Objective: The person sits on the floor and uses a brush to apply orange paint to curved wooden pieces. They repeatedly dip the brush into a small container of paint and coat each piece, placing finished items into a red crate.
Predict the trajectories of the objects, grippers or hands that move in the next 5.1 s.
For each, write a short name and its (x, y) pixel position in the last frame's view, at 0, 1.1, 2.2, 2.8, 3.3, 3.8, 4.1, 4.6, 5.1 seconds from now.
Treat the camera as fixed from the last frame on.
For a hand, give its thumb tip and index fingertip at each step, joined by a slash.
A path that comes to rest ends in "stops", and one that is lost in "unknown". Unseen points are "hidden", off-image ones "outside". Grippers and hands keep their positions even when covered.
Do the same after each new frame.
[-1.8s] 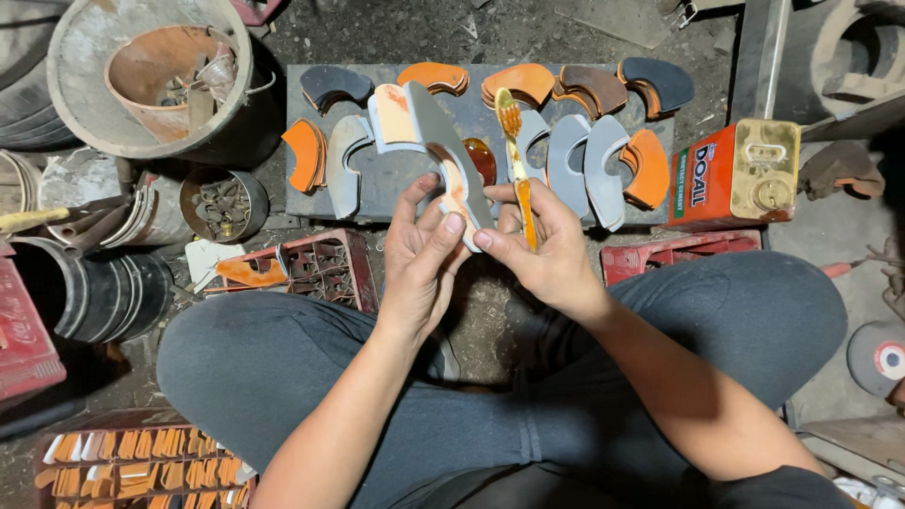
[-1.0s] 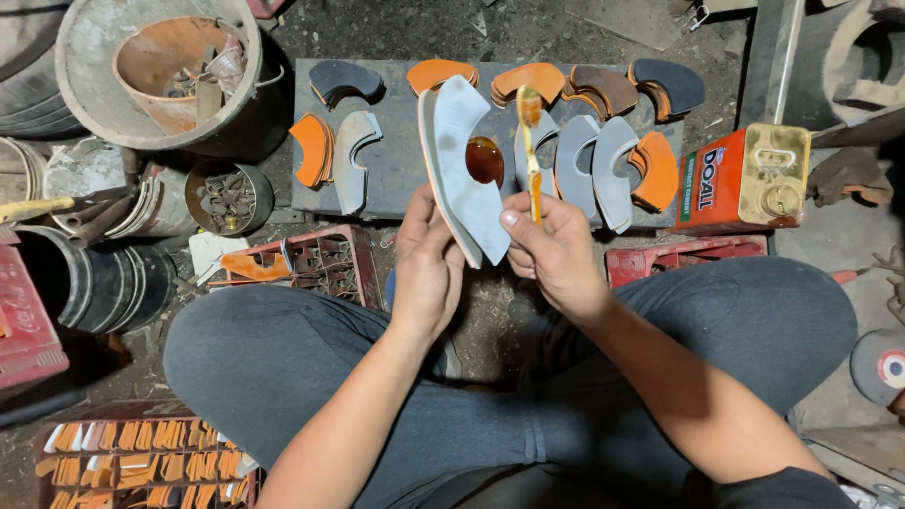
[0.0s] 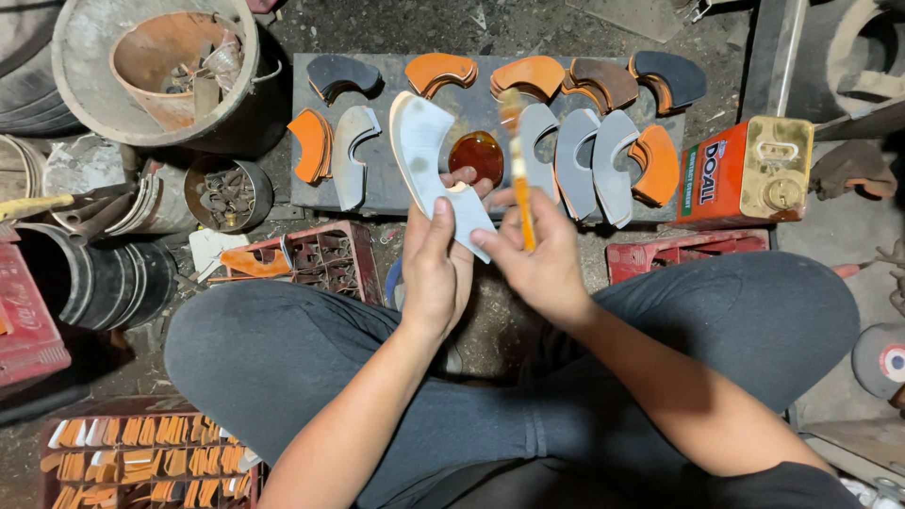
orange-handled toothbrush: (519, 173) (526, 152) (619, 121) (646, 73) (609, 83) (620, 86) (630, 86) (618, 82) (632, 108)
light gray curved piece: (427, 175) (461, 146) (555, 136) (497, 173) (527, 178) (144, 78) (177, 111) (372, 111) (539, 213)
peach curved piece with red stains: (404, 170) (434, 174) (557, 176) stops
left hand: (438, 198)/(451, 173) (419, 190)/(449, 169) (521, 179)/(548, 62) (470, 176)/(482, 180) (502, 231)/(521, 173) (186, 109)/(66, 39) (242, 167)/(126, 97) (288, 166)/(331, 123) (467, 261)/(506, 218)
right hand: (477, 238)/(494, 206) (495, 227)/(504, 190) (592, 202)/(607, 174) (630, 123)/(598, 134) (585, 144)/(589, 157) (604, 139)/(594, 148) (603, 141)/(602, 149) (602, 140)/(586, 143) (625, 136)/(585, 161)

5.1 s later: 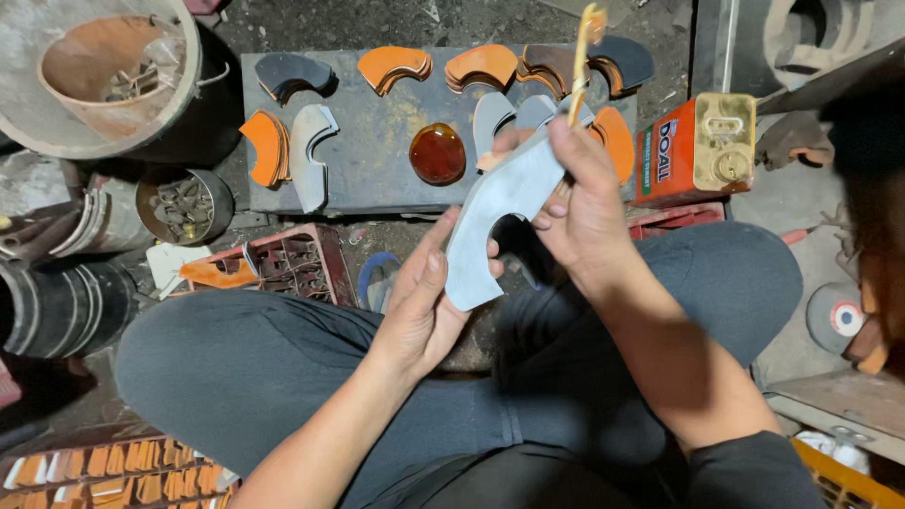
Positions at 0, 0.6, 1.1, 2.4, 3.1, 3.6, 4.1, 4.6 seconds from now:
orange-handled toothbrush: (578, 88) (464, 146) (461, 157) (471, 135) (472, 135) (455, 185) (465, 173) (453, 198)
light gray curved piece: (498, 198) (375, 176) (385, 172) (360, 165) (357, 159) (386, 177) (401, 173) (403, 172)
left hand: (429, 252)/(467, 207) (326, 228)/(359, 188) (327, 228)/(364, 205) (306, 229)/(329, 212) (304, 232)/(326, 205) (331, 221)/(363, 202) (352, 219)/(372, 211) (353, 222)/(371, 213)
right hand: (574, 115)/(538, 144) (483, 164)/(490, 156) (487, 181)/(478, 162) (491, 171)/(486, 152) (492, 164)/(490, 146) (499, 215)/(488, 197) (508, 204)/(498, 185) (494, 223)/(480, 207)

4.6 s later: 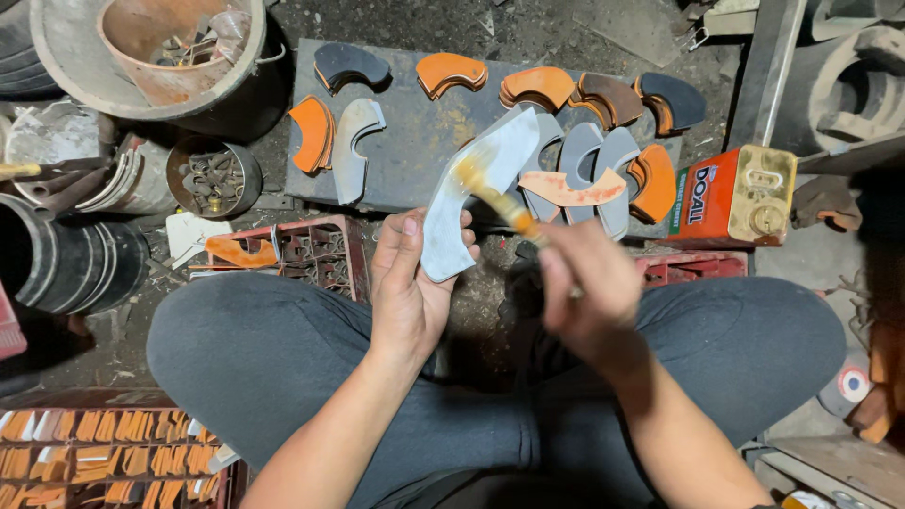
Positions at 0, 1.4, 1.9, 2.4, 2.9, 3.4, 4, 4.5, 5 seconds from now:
orange-handled toothbrush: (515, 215) (529, 198) (536, 190) (576, 159) (543, 194) (553, 185) (606, 148) (533, 196) (525, 210)
light gray curved piece: (464, 181) (448, 167) (451, 175) (466, 181) stops
left hand: (408, 224)/(425, 217) (390, 217)/(409, 215) (392, 220)/(414, 216) (403, 225)/(423, 223) (406, 225)/(423, 226) (398, 223)/(420, 226) (403, 226)/(423, 225) stops
right hand: (551, 245)/(542, 228) (565, 236)/(561, 217) (575, 226)/(573, 209) (604, 212)/(603, 195) (582, 232)/(580, 217) (588, 227)/(588, 210) (635, 201)/(641, 180) (571, 231)/(569, 215) (563, 240)/(561, 224)

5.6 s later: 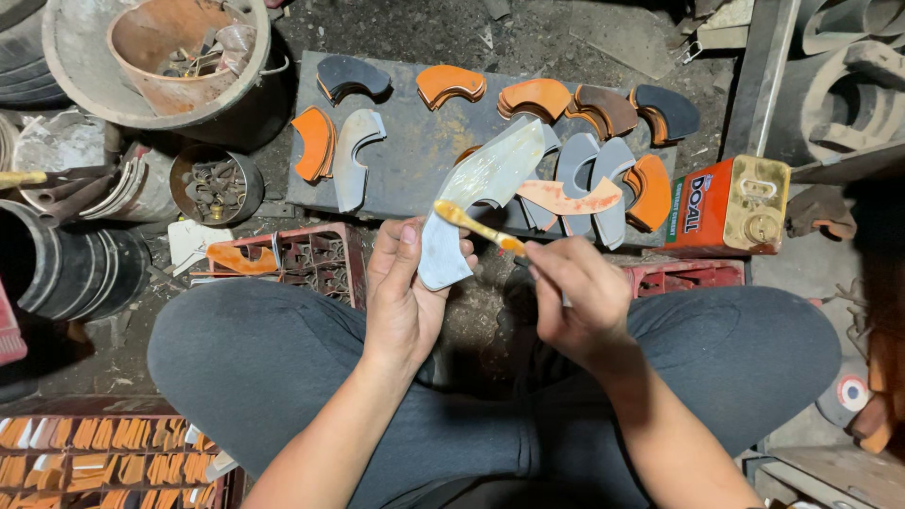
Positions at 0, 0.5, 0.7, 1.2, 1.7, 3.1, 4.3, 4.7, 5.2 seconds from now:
orange-handled toothbrush: (495, 236) (518, 214) (554, 189) (663, 152) (563, 212) (529, 219) (584, 190) (578, 195) (530, 207)
light gray curved piece: (464, 191) (470, 194) (471, 192) (509, 188) (514, 155) (495, 162) (503, 175) (505, 178) (508, 181)
left hand: (404, 230)/(422, 228) (409, 233)/(429, 230) (408, 234)/(426, 232) (467, 262)/(460, 245) (463, 213)/(465, 173) (456, 224)/(441, 174) (456, 234)/(445, 200) (453, 237)/(450, 203) (442, 226)/(454, 205)
right hand: (542, 261)/(534, 245) (556, 246)/(551, 229) (589, 230)/(589, 211) (670, 200)/(681, 192) (587, 243)/(591, 224) (563, 248)/(561, 233) (615, 229)/(615, 214) (605, 229)/(604, 216) (568, 237)/(565, 222)

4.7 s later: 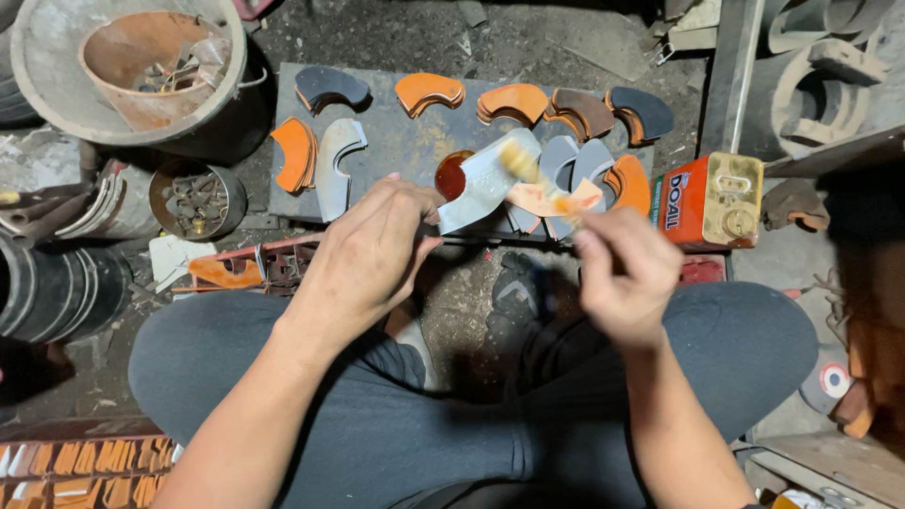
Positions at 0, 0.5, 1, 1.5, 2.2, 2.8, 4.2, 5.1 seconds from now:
orange-handled toothbrush: (556, 197) (510, 210) (544, 183) (560, 190) (593, 164) (523, 196) (588, 190) (553, 199)
light gray curved piece: (482, 182) (485, 185) (484, 184) (477, 180) (479, 180) (461, 163) (473, 206) (500, 266)
left hand: (434, 243)/(429, 209) (422, 232)/(432, 211) (423, 236)/(430, 217) (429, 237)/(422, 206) (427, 240)/(423, 197) (430, 227)/(410, 194) (477, 266)/(477, 219) (462, 279)/(486, 237)
right hand: (584, 229)/(581, 216) (549, 239)/(544, 224) (572, 222)/(572, 206) (585, 227)/(586, 212) (611, 204)/(612, 191) (553, 231)/(553, 217) (548, 244)/(544, 245) (550, 255)/(551, 257)

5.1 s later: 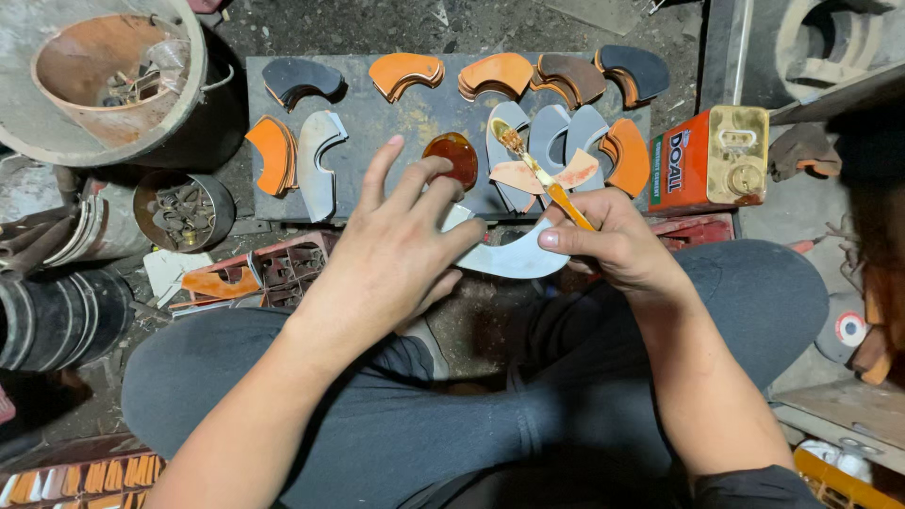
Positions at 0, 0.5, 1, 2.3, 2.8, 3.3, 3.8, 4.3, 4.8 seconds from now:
orange-handled toothbrush: (546, 180) (565, 167) (626, 117) (505, 210) (541, 172) (521, 198) (552, 166) (521, 188) (527, 175)
light gray curved piece: (495, 257) (511, 254) (498, 213) (448, 181) (455, 180) (458, 177) (466, 182) (470, 191) (477, 193)
left hand: (456, 276)/(477, 231) (461, 253)/(481, 229) (440, 226)/(463, 196) (410, 204)/(419, 172) (421, 212)/(423, 178) (406, 200)/(422, 167) (416, 203)/(429, 172) (416, 206)/(428, 181) (420, 210)/(430, 188)
right hand: (547, 240)/(549, 241) (556, 224)/(560, 235) (622, 167)/(587, 178) (540, 218)/(547, 228) (553, 207)/(569, 224) (555, 213)/(564, 217) (569, 197)/(578, 199) (554, 208)/(568, 214) (553, 201)/(565, 210)

